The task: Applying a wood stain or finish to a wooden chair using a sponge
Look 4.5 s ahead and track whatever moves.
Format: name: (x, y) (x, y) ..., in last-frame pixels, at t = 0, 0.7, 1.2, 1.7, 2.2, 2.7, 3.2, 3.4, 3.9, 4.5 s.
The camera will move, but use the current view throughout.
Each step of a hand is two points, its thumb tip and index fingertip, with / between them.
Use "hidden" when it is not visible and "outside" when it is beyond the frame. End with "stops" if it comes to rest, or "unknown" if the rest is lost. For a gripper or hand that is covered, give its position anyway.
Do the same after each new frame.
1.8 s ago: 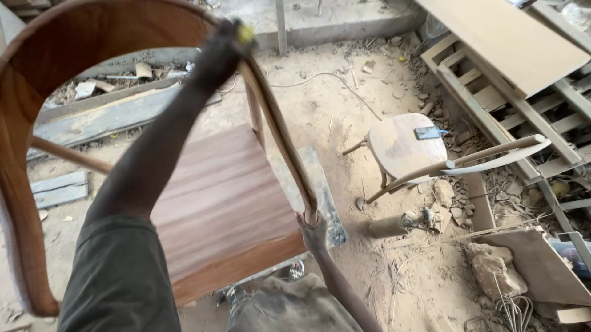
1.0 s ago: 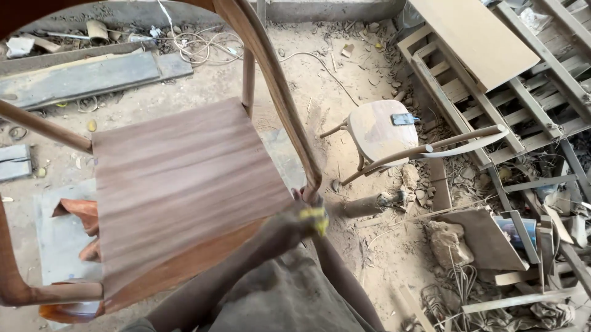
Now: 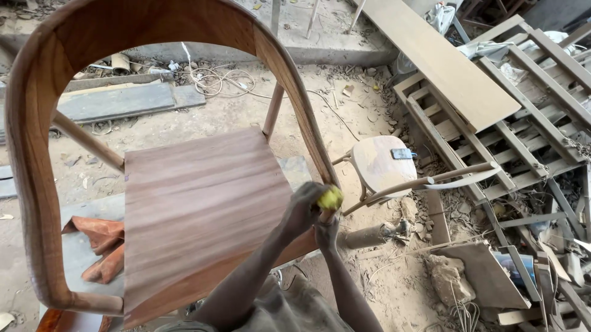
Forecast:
wooden armchair with curved backrest: (205, 212) (223, 208) (211, 212) (230, 200) (223, 200) (215, 200) (219, 201) (227, 200) (221, 208) (250, 186)
yellow sponge: (330, 198) (186, 315) (82, 294) (111, 280) (108, 282) (78, 292) (77, 290) (64, 287) outside (258, 222)
left hand: (320, 199)/(326, 186) outside/(184, 298) (87, 295)/(87, 294) (111, 285)/(107, 283) (110, 286)/(100, 286) (72, 297)/(80, 293) (64, 298)/(79, 290) (52, 297)/(63, 286) outside (243, 231)/(267, 209)
right hand: (315, 210)/(315, 217) (334, 209)/(335, 205) (339, 220)/(335, 225) (365, 220)/(359, 227) (356, 223)/(354, 228) (340, 217)/(341, 221) (336, 213)/(338, 218) (341, 213)/(344, 216) (336, 209)/(335, 213) (349, 227)/(352, 212)

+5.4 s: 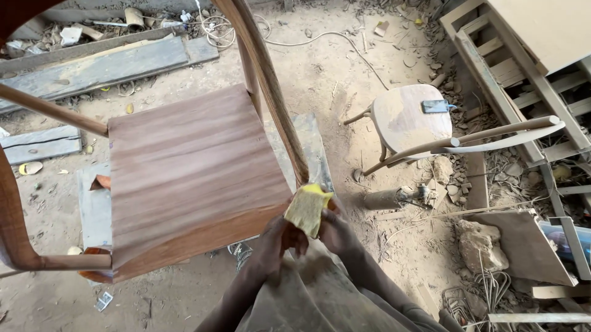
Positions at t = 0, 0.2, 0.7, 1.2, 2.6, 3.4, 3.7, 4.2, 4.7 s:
wooden armchair with curved backrest: (192, 175) (192, 175) (192, 175) (208, 169) (200, 173) (203, 167) (205, 167) (204, 173) (192, 181)
yellow sponge: (308, 208) (320, 204) (288, 212) (158, 211) (147, 203) (107, 223) (115, 233) (95, 245) (47, 255)
left hand: (290, 212)/(307, 224) (283, 215)/(293, 218) (267, 208)/(277, 193) (172, 210)/(150, 208) (155, 212)/(152, 197) (115, 231)/(108, 217) (121, 243)/(117, 229) (100, 252)/(94, 238) (55, 258)/(23, 260)
right hand: (322, 212)/(314, 189) (331, 205)/(319, 184) (315, 212)/(303, 203) (333, 189)/(315, 172) (337, 186)/(321, 175) (342, 186)/(323, 175) (342, 186)/(325, 175) (343, 185)/(325, 175) (344, 184)/(330, 175)

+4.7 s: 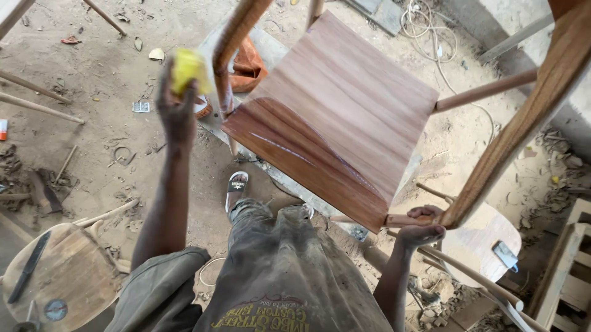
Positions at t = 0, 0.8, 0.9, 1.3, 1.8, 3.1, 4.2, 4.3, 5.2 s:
wooden armchair with curved backrest: (332, 120) (362, 134) (360, 135) (355, 137) (359, 134) (368, 129) (363, 132) (354, 127) (325, 115)
yellow sponge: (188, 73) (257, 99) (255, 105) (244, 148) (251, 166) (250, 158) (252, 169) (254, 163) (228, 62)
left hand: (193, 81)/(169, 60) (262, 106)/(256, 85) (259, 113)/(255, 94) (249, 151)/(246, 144) (256, 168)/(248, 159) (253, 160)/(254, 157) (255, 165)/(248, 166) (253, 161)/(249, 159) (240, 79)/(224, 58)
right hand: (445, 233)/(426, 212) (472, 249)/(453, 230) (472, 248)/(453, 231) (460, 244)/(441, 227) (464, 239)/(449, 227) (451, 241)/(440, 227) (455, 232)/(443, 221) (446, 227)/(434, 216) (440, 202)/(428, 191)

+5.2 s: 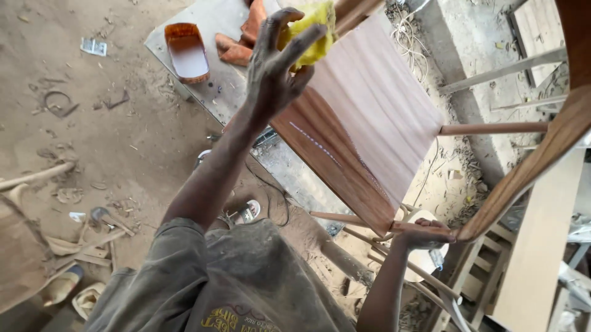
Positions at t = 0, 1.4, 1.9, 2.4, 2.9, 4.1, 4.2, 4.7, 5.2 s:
wooden armchair with curved backrest: (360, 124) (396, 136) (386, 124) (383, 120) (390, 123) (394, 54) (397, 50) (406, 56) (407, 56)
yellow sponge: (309, 35) (304, 101) (321, 165) (336, 181) (258, 98) (373, 101) (393, 133) outside (411, 134)
left hand: (306, 59)/(316, 30) (309, 118)/(303, 88) (309, 173)/(321, 159) (331, 189)/(332, 169) (268, 110)/(250, 85) (376, 112)/(374, 90) (387, 138)/(399, 118) outside (413, 138)/(415, 121)
right hand: (453, 244)/(435, 227) (444, 245)/(426, 231) (444, 237)/(427, 225) (440, 231)/(423, 223) (447, 230)/(424, 220) (524, 145)/(482, 148) (528, 138)/(485, 143) (528, 127)/(490, 135) (526, 130)/(485, 134)

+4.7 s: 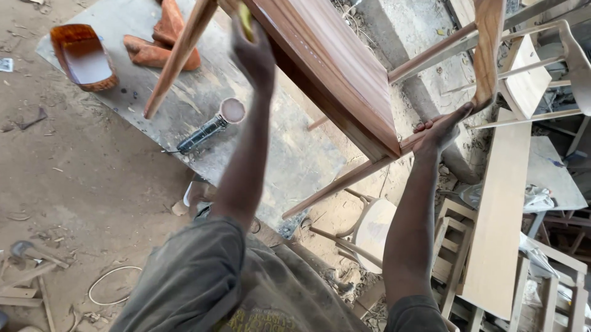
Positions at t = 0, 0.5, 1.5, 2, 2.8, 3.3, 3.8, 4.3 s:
wooden armchair with curved backrest: (328, 65) (330, 65) (349, 81) (330, 72) (332, 56) (323, 55) (326, 61) (345, 71)
yellow sponge: (246, 22) (354, 141) (291, 78) (264, 58) outside (334, 105) (350, 101) (261, 7)
left hand: (252, 24)/(236, 13) (356, 145)/(355, 126) (305, 89)/(298, 79) (256, 54)/(261, 49) outside (332, 115)/(330, 87) (349, 96)/(340, 97) (261, 23)/(264, 13)
right hand: (470, 105)/(438, 122) (470, 108)/(434, 121) (475, 101)/(440, 116) (464, 101)/(435, 113) (471, 100)/(437, 117) (467, 107)/(429, 123) (464, 119)/(427, 132) (467, 123)/(427, 139)

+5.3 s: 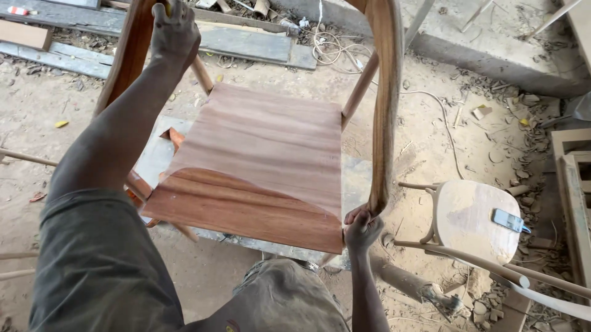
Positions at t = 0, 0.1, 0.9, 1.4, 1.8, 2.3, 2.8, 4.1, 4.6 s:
wooden armchair with curved backrest: (260, 166) (260, 165) (257, 180) (247, 172) (235, 148) (250, 131) (255, 130) (274, 132) (274, 134)
yellow sponge: (169, 7) (165, 14) (133, 211) (126, 183) (144, 212) (138, 161) (174, 267) (178, 168) (188, 222)
left hand: (187, 26)/(185, 14) (182, 34)/(181, 29) (130, 218)/(128, 200) (130, 189)/(126, 172) (153, 217)/(143, 203) (147, 177)/(147, 165) (174, 276)/(179, 261) (179, 182)/(182, 169) (182, 220)/(183, 219)
right hand: (367, 212)/(349, 220) (367, 212)/(349, 221) (379, 186)/(359, 204) (384, 163)/(360, 188) (369, 134)/(354, 156) (363, 108)/(375, 109) (372, 108)/(373, 124) (415, 106)/(403, 129) (414, 107)/(399, 129)

